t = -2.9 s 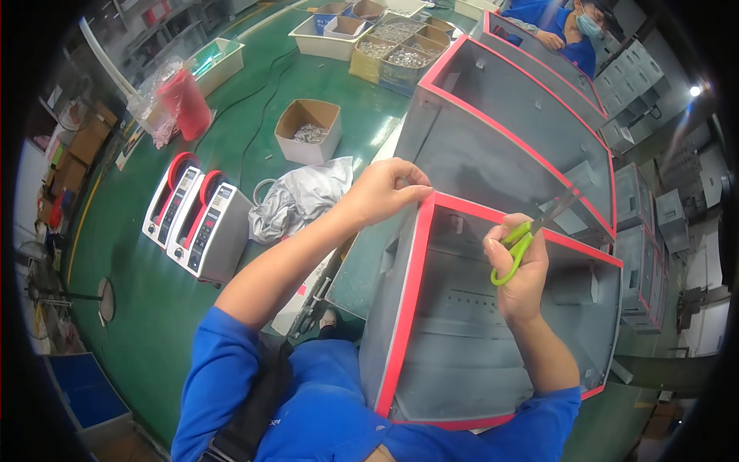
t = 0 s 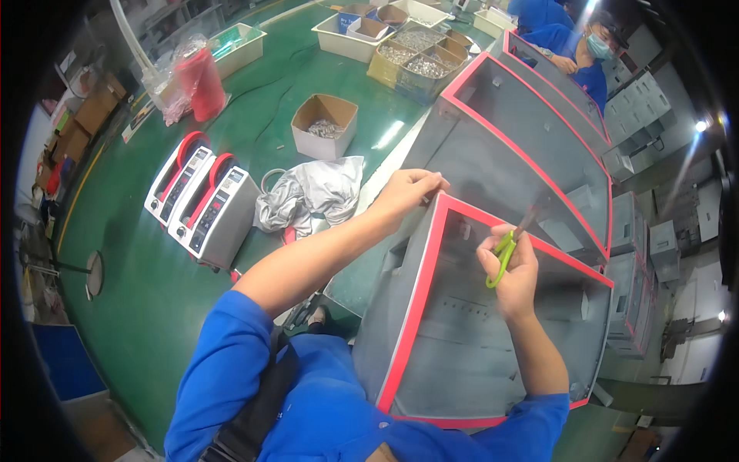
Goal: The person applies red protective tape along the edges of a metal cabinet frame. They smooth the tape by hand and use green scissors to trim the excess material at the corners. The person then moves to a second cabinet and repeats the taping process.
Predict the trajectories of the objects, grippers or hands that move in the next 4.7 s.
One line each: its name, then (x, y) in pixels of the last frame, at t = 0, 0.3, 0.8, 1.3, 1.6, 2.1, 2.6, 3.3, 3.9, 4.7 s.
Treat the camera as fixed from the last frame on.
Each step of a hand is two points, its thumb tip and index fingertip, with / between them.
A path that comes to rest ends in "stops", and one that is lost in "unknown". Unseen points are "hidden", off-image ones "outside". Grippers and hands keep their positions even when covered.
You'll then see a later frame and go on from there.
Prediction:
green-handled scissors: (512, 243) (555, 275) (559, 339) (568, 350) (564, 353) (565, 339) (552, 351) (328, 398) (255, 370) (276, 364)
gray metal cabinet with red-taped edges: (476, 312) (479, 315) (479, 322) (474, 348) (474, 352) (477, 337) (485, 325) (472, 308) stops
left hand: (443, 183)/(444, 188) (450, 180)/(452, 190) (434, 191)/(447, 203) (430, 217)/(446, 206) (429, 226)/(448, 211) (418, 281)/(446, 249) (371, 426)/(397, 396) (300, 403)/(302, 390) (240, 337)/(253, 333) (222, 320)/(226, 319)
right hand: (481, 253)/(494, 232) (516, 286)/(535, 260) (528, 335)/(551, 322) (556, 346)/(573, 342) (555, 350)/(571, 343) (554, 334)/(571, 326) (530, 341)/(550, 332) (306, 404)/(311, 384) (255, 390)/(246, 370) (285, 373)/(284, 355)

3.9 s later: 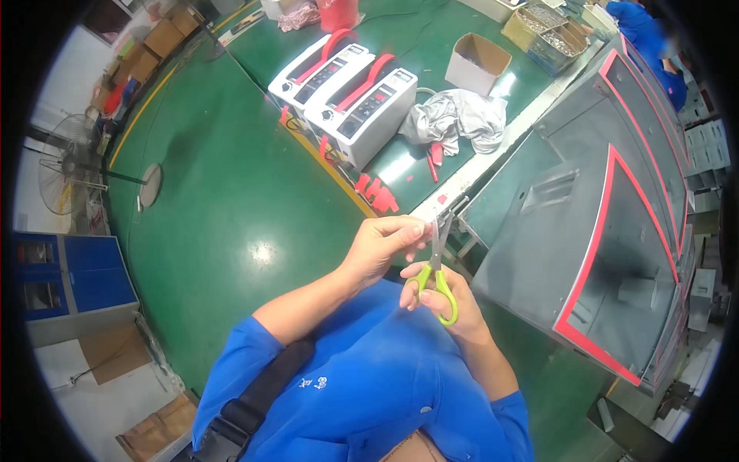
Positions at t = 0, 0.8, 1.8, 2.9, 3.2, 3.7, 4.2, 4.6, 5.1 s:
green-handled scissors: (435, 268) (435, 271) (441, 273) (438, 254) (417, 215) (414, 179) stops
left hand: (417, 229)/(427, 229) (387, 210)/(391, 210) (418, 255)/(416, 252) (379, 211)/(378, 222) (370, 218)/(373, 220) (362, 216)/(367, 215) (371, 221)/(372, 221) (336, 219)/(335, 216) (315, 216)/(313, 216)
right hand: (420, 295)/(405, 273) (432, 286)/(443, 263) (449, 280)/(453, 263) (429, 265)/(441, 255) (410, 227)/(421, 224) (405, 193)/(419, 187) (402, 236)/(405, 231) (421, 271)/(424, 268) (428, 289)/(430, 287)

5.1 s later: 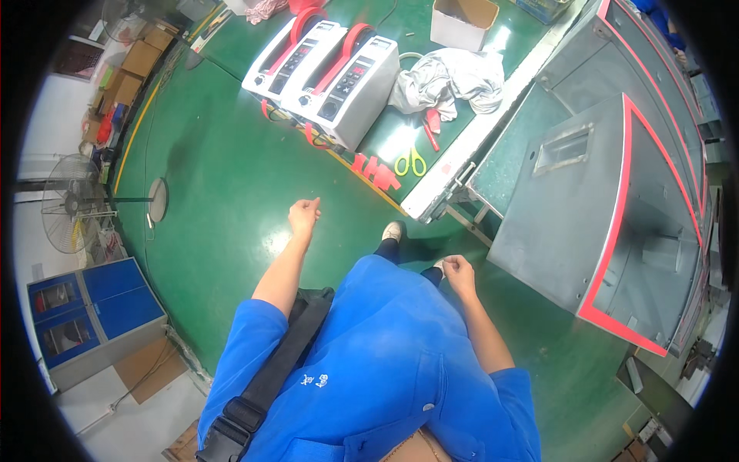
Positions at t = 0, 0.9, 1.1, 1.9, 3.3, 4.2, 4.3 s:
left hand: (317, 203)/(316, 203) (301, 194)/(301, 197) (295, 190)/(294, 191) (297, 191)/(296, 188) (522, 278)/(553, 259) (472, 242)/(493, 216) (440, 207)/(453, 184)
right hand: (444, 263)/(446, 260) (447, 266)/(450, 264) (449, 267)/(451, 265) (450, 268)/(453, 267) (540, 369)/(553, 368) (592, 103)/(602, 79) (593, 112)/(602, 86)

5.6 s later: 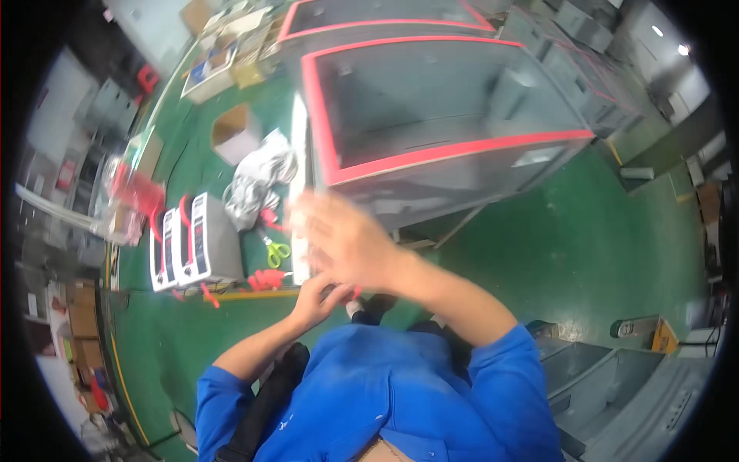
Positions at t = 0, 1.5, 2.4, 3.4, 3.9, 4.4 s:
strip of red tape: (352, 295) hidden (602, 126) (558, 82) (552, 86) (546, 87)
left hand: (349, 291)/(345, 288) (584, 188)/(581, 186) (599, 134)/(594, 128) (591, 137)/(587, 140) (589, 147)/(588, 152) (587, 151)/(588, 159)
right hand: (308, 258)/(293, 227) (672, 299)/(667, 307) (607, 119)/(606, 117) (523, 36)/(522, 33) (511, 38)/(509, 36) (511, 44)/(507, 45)

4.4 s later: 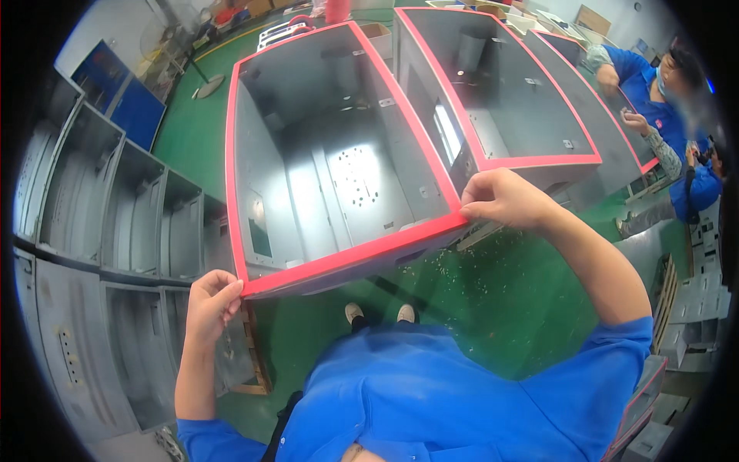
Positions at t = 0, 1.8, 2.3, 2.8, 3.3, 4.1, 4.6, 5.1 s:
strip of red tape: (356, 254) (342, 284) (339, 290) (321, 316) (296, 342) (345, 322) (336, 308) (364, 332)
left hand: (239, 282)/(236, 287) (210, 301)/(207, 304) (210, 308)/(207, 310) (210, 328)/(205, 331) (248, 345)/(242, 343) (336, 337)/(314, 286) (326, 339)/(330, 332) (346, 353)/(349, 340)
right hand: (468, 212)/(471, 210) (456, 253)/(456, 258) (453, 283)/(450, 274) (455, 284)/(454, 276) (459, 293)/(459, 275) (353, 320)/(342, 297) (419, 271)/(416, 259) (406, 310)/(401, 301)

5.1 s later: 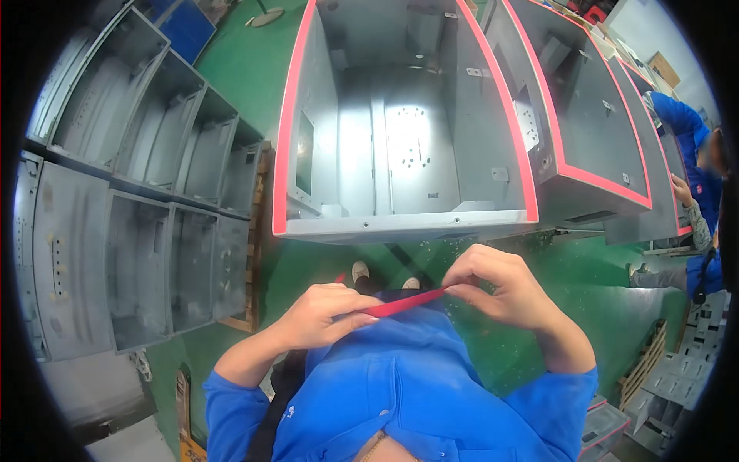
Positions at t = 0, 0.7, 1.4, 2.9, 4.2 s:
strip of red tape: (402, 305) (405, 211) (413, 218) (424, 215) (421, 223)
left hand: (372, 322)/(379, 309) (254, 231)/(261, 228) (234, 211)/(246, 211) (260, 220)/(259, 226) (267, 223)/(259, 231)
right hand: (455, 293)/(453, 283) (555, 201)/(556, 186) (546, 222)/(551, 216) (539, 207)/(541, 205) (535, 212)/(536, 213)

